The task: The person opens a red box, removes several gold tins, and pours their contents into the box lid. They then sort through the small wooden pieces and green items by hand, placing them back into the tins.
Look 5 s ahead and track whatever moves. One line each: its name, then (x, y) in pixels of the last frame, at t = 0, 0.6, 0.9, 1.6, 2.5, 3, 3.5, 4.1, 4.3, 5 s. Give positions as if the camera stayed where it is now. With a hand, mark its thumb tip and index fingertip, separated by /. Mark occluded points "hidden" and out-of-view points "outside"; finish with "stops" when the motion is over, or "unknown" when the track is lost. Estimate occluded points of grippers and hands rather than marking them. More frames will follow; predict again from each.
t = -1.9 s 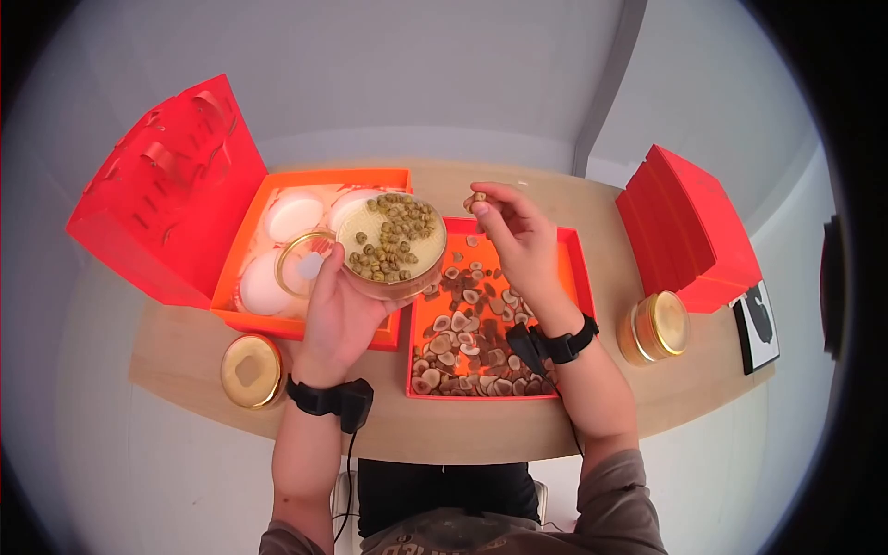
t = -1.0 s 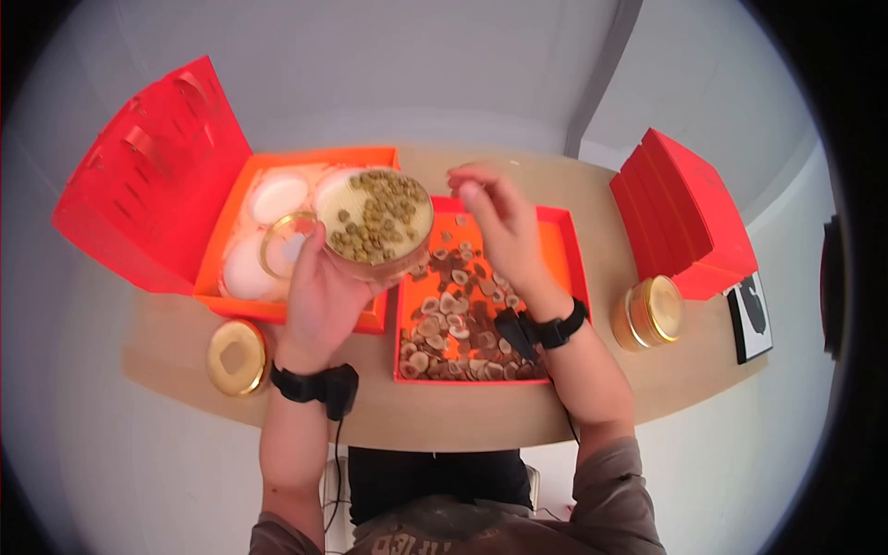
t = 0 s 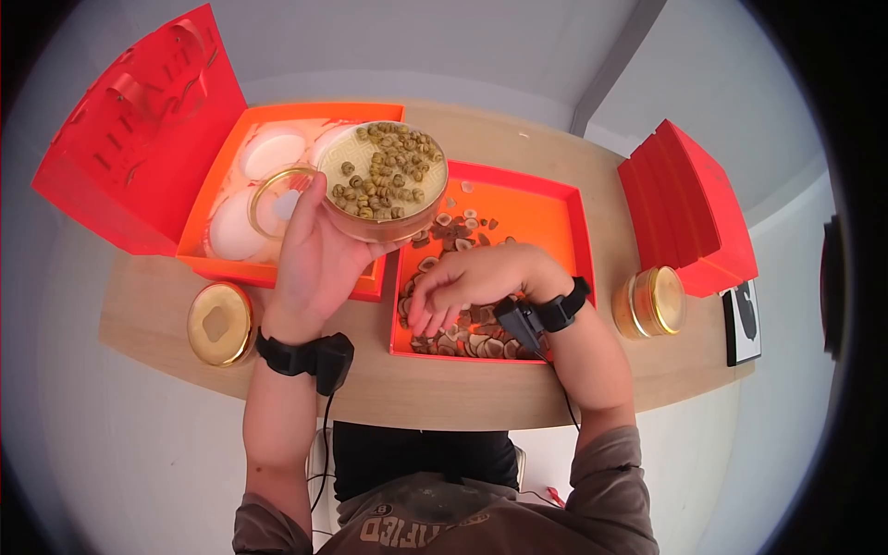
right hand: (432, 299)/(418, 318) (435, 290)/(416, 288) (434, 263)/(417, 265) (437, 267)/(425, 270) (426, 292)/(416, 296) stops

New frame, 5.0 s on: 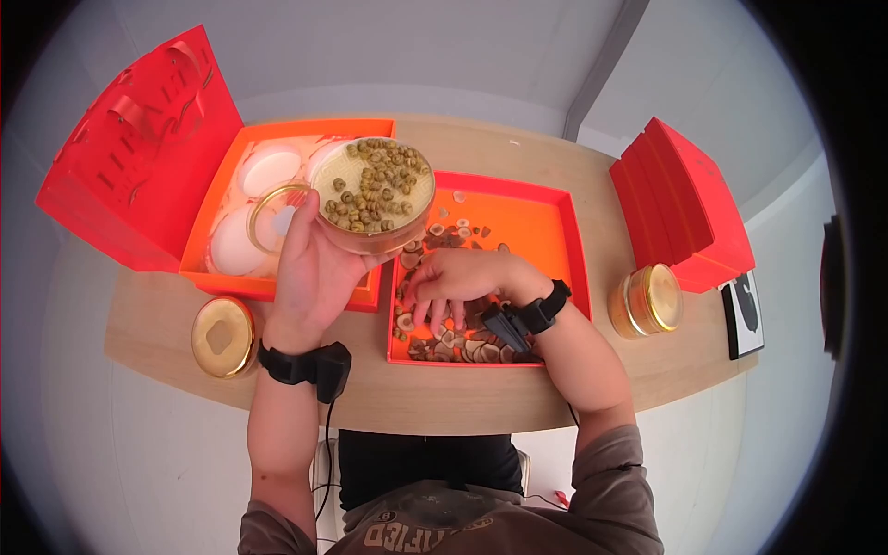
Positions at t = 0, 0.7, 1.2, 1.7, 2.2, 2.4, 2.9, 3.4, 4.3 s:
pile of brown round slices: (465, 327) (465, 327) (465, 327) (465, 327) (465, 327) (465, 327) (465, 327) (465, 327) (462, 299)
right hand: (417, 296)/(413, 306) (414, 306)/(418, 305) (419, 285)/(418, 289) (417, 305)/(418, 298) (440, 195)/(435, 203) (449, 156)/(447, 154) (369, 180)/(370, 159) (465, 167)/(453, 143) (488, 322)/(483, 275)

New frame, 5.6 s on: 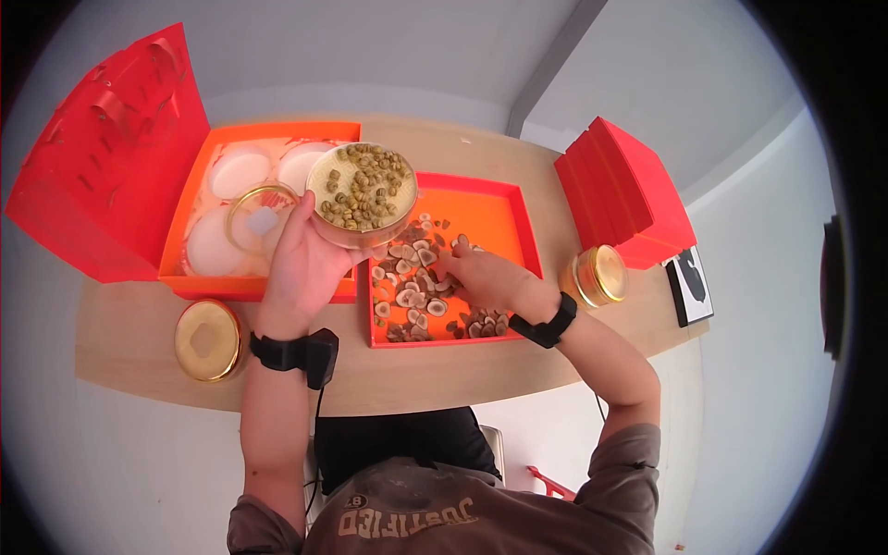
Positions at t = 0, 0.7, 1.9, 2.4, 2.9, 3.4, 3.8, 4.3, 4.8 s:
pile of brown round slices: (427, 284) (431, 293) (432, 309) (443, 256) (413, 298) (420, 269) (419, 272) (439, 263) (439, 263)
right hand: (457, 289)/(445, 272) (430, 283)/(417, 263) (396, 278)/(389, 273) (389, 314)/(397, 303) (425, 280)/(421, 269) (408, 333)/(395, 330) (421, 336)/(411, 333) (405, 335)/(394, 333) (392, 336)/(388, 331)

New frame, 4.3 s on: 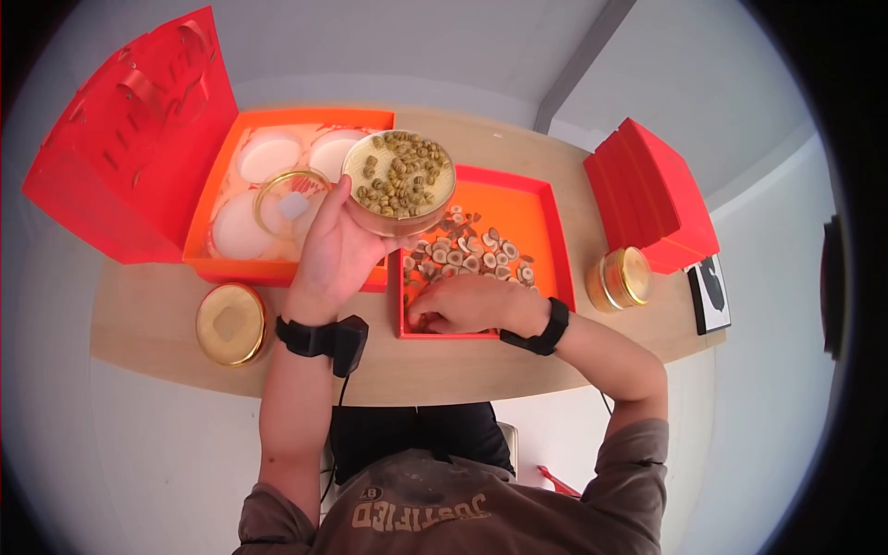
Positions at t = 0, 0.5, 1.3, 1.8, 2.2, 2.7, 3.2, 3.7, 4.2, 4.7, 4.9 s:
right hand: (432, 326)/(421, 324) (420, 327)/(415, 322) (421, 312)/(426, 302) (430, 299)/(431, 289) (424, 294)/(419, 277) (411, 284)/(411, 267) (413, 288)/(414, 276) (428, 270)/(427, 258) (447, 153)/(443, 140) (434, 154)/(427, 136) (471, 165)/(472, 156)

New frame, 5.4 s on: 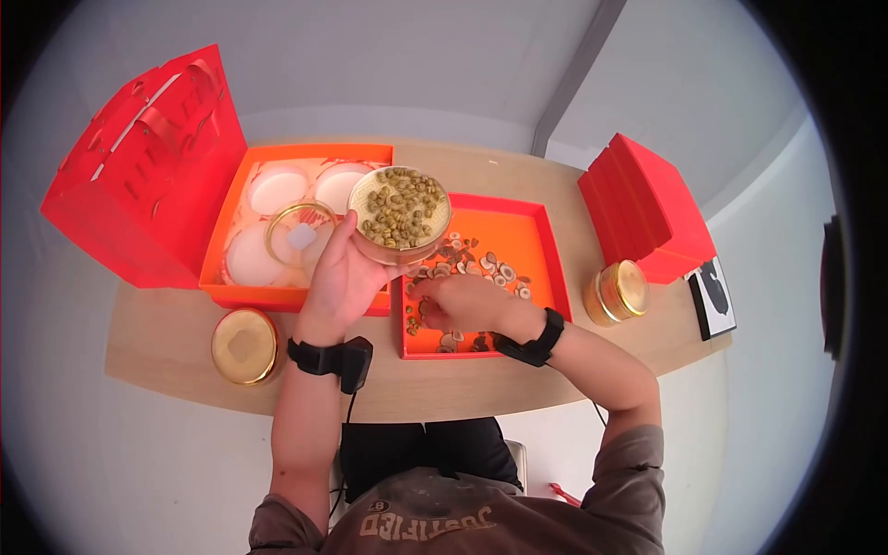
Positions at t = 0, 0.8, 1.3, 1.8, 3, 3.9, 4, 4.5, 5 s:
open clear gold-rimmed tin of green pellets: (400, 214) (399, 214) (399, 214) (399, 214) (398, 213) (487, 227) (508, 231) (528, 246) (526, 263)
left hand: (351, 207)/(388, 194) (350, 206)/(389, 196) (351, 207)/(389, 196) (350, 208)/(390, 197) (348, 208)/(389, 193) (431, 229)/(437, 234) (447, 251)/(435, 252) (418, 312)/(422, 297) (424, 309)/(429, 299)
right hand: (430, 321)/(420, 304) (424, 324)/(425, 315) (425, 342)/(424, 332) (420, 344)/(426, 336) (448, 199)/(450, 185) (534, 219)/(513, 208) (549, 222)/(530, 213) (563, 240)/(545, 230) (561, 255)/(542, 244)

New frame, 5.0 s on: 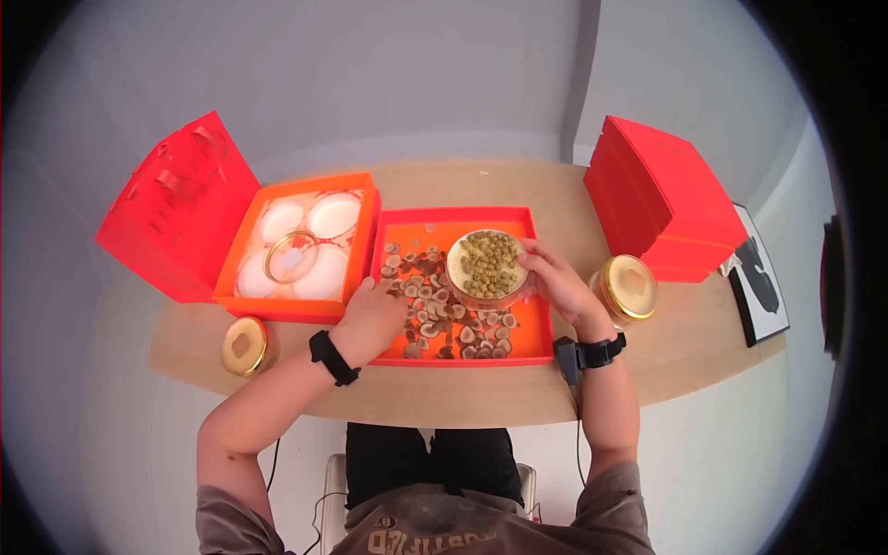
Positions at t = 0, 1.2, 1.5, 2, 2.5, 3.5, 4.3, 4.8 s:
left hand: (388, 318)/(395, 309) (424, 266)/(423, 256) (379, 319)/(378, 318) (385, 325)/(388, 325) (383, 328)/(384, 329) (473, 271)/(475, 263) (502, 268)/(512, 251) (505, 301)/(516, 261)

